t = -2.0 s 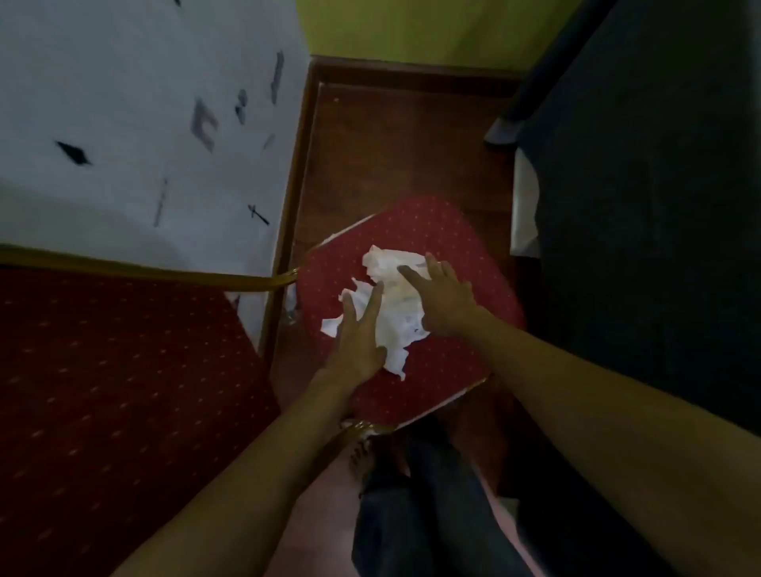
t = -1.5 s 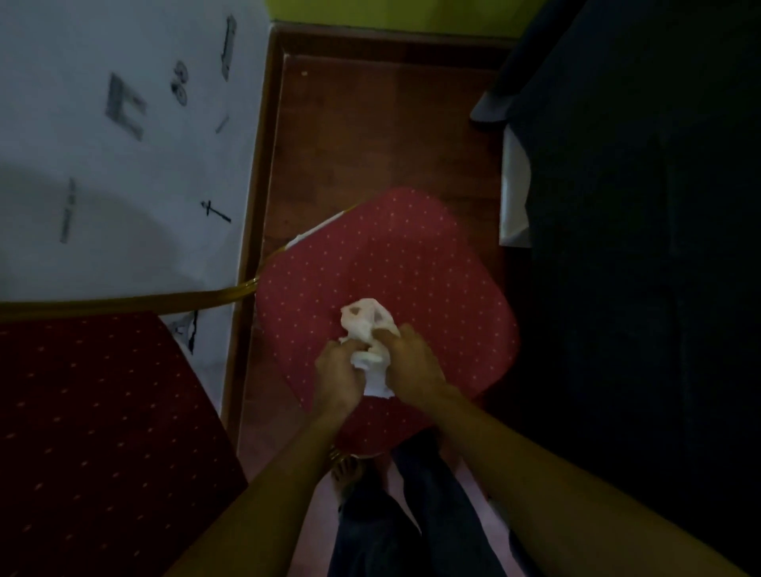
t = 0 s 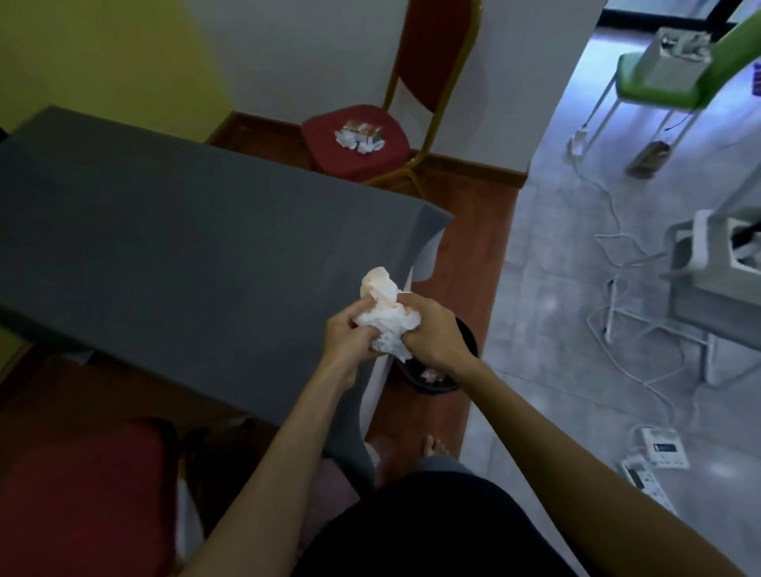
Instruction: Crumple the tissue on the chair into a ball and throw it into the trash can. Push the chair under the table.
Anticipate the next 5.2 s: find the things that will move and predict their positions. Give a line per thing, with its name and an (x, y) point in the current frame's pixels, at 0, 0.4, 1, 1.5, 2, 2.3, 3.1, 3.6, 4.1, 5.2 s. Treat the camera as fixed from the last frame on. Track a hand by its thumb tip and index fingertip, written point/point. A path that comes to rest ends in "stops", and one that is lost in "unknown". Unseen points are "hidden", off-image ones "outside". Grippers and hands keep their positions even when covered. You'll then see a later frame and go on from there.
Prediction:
white stained tissue: (385, 312) (442, 315) (442, 362) (440, 350) (432, 364) stops
red chair with gold frame: (83, 512) (83, 512) (83, 512) (83, 512) (83, 512) (83, 512) (83, 512) (77, 570) outside (126, 500)
left hand: (380, 331)/(380, 297) (436, 321)/(440, 295) (442, 349)/(442, 350) (441, 349)/(439, 327) (435, 341)/(427, 302) (334, 366)/(310, 321) outside outside outside outside
right hand: (393, 332)/(390, 310) (461, 322)/(454, 301) (453, 364)/(453, 355) (447, 356)/(451, 343) (453, 336)/(444, 317) (353, 355)/(343, 322) outside outside outside outside

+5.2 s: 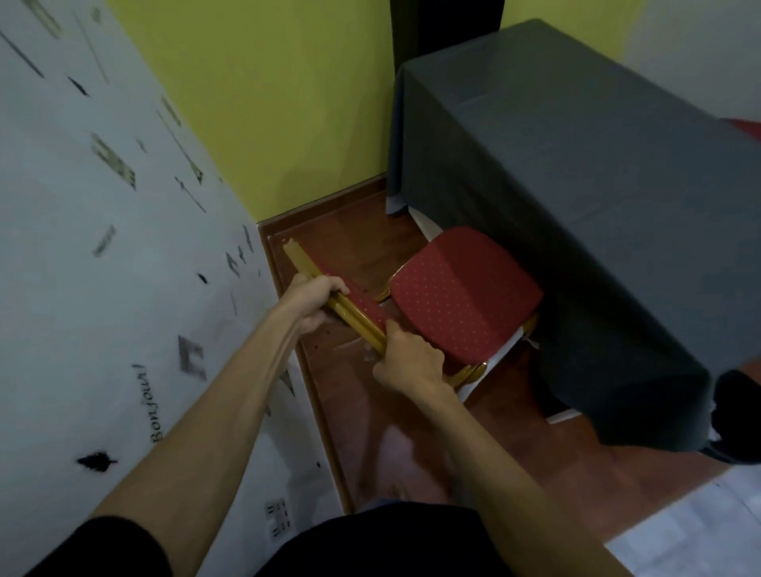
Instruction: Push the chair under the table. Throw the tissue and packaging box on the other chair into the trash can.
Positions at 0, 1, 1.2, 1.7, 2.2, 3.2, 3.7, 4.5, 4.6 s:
red chair with gold frame: (428, 303) (459, 233) (451, 211) (458, 209) (460, 211) (441, 215) (441, 215) hidden hidden
left hand: (347, 292)/(340, 283) (446, 168)/(437, 167) (460, 152)/(448, 149) (467, 151)/(457, 149) (464, 151)/(460, 148) (650, 285)/(650, 291) outside outside outside
right hand: (374, 361)/(386, 323) (467, 237)/(466, 196) (477, 223)/(478, 184) (483, 219)/(485, 184) (483, 217)/(483, 181) (705, 324)/(702, 318) outside outside outside

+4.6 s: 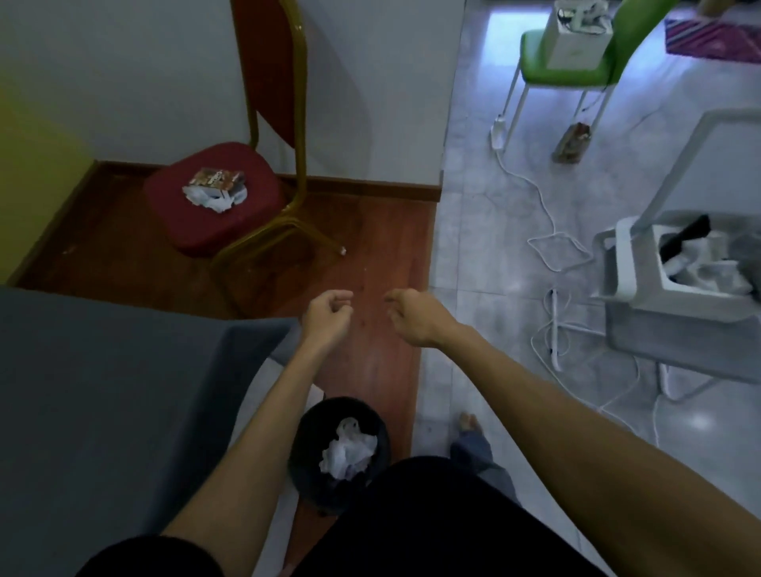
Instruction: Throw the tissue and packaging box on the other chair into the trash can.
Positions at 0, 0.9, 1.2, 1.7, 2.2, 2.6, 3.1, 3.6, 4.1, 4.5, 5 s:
white tissue scraps: (213, 201) (213, 201) (213, 201) (213, 201) (213, 201) (213, 189) (235, 203) (201, 182) (121, 213) (235, 359) (320, 412)
small brown snack box: (218, 181) (218, 181) (218, 181) (218, 181) (208, 176) (217, 168) (240, 166) (192, 167) (88, 187) (200, 353) (295, 430)
left hand: (347, 305)/(355, 293) (262, 172)/(258, 166) (205, 112)/(198, 109) (174, 106)/(171, 106) (186, 181)/(186, 178) (199, 182)/(192, 173) (236, 193)/(232, 187) (185, 165)/(187, 166) (123, 203)/(101, 204) (240, 346)/(216, 353) (316, 422)/(311, 431)
right hand: (394, 308)/(388, 296) (303, 150)/(283, 155) (248, 88)/(232, 98) (219, 106)/(209, 116) (205, 187)/(200, 168) (217, 167)/(212, 152) (238, 160)/(232, 149) (195, 158)/(182, 159) (119, 175)/(79, 185) (232, 318)/(202, 350) (309, 410)/(291, 421)

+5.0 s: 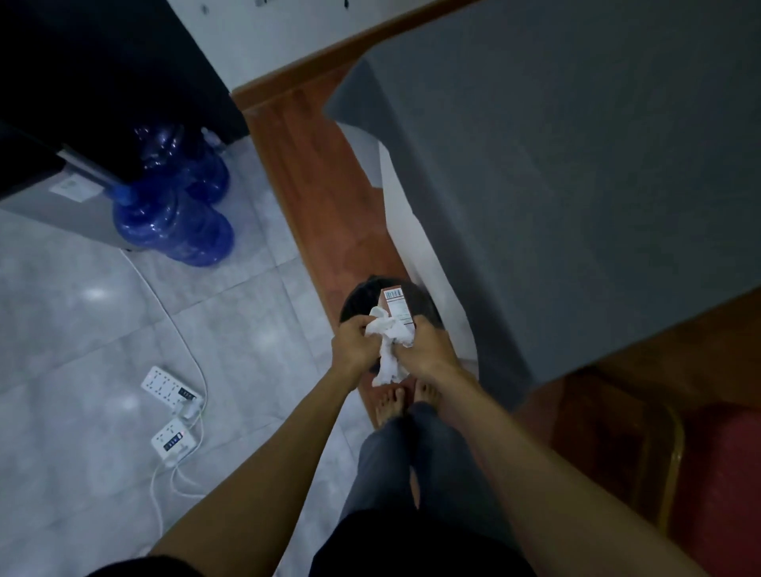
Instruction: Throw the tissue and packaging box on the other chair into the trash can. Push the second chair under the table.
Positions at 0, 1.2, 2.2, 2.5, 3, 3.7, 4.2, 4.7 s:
white tissue scraps: (385, 340) (399, 385) hidden hidden hidden hidden hidden hidden
small brown snack box: (398, 313) (420, 382) hidden hidden hidden hidden hidden hidden
red chair with gold frame: (719, 488) (719, 488) (719, 488) outside outside outside outside outside
left hand: (380, 331)/(382, 321) (450, 320)/(464, 299) outside outside outside outside outside outside
right hand: (390, 337)/(406, 317) (472, 343)/(479, 313) outside unknown

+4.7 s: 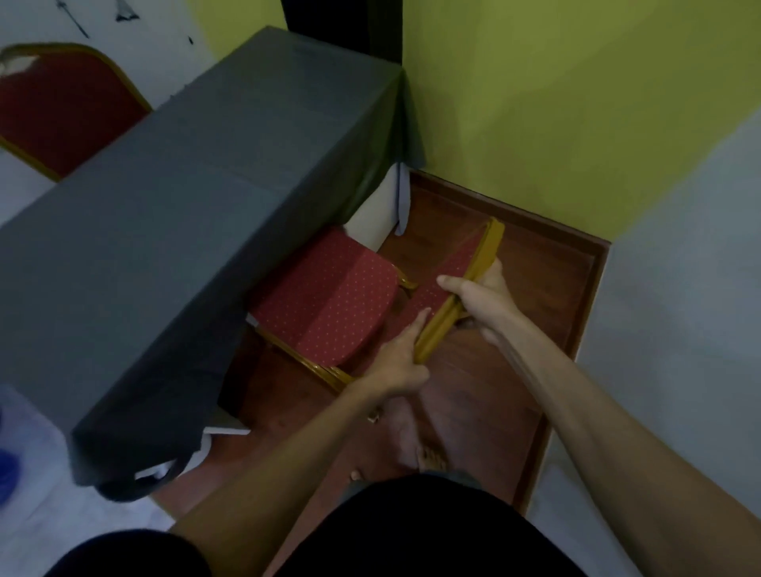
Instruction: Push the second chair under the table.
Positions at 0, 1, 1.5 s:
red chair with gold frame: (363, 309) (331, 272) (343, 270)
left hand: (420, 371)/(427, 305) (317, 305)/(334, 240) (315, 319)/(325, 258)
right hand: (437, 278)/(465, 260) (349, 223)/(381, 204) (344, 224)/(375, 218)

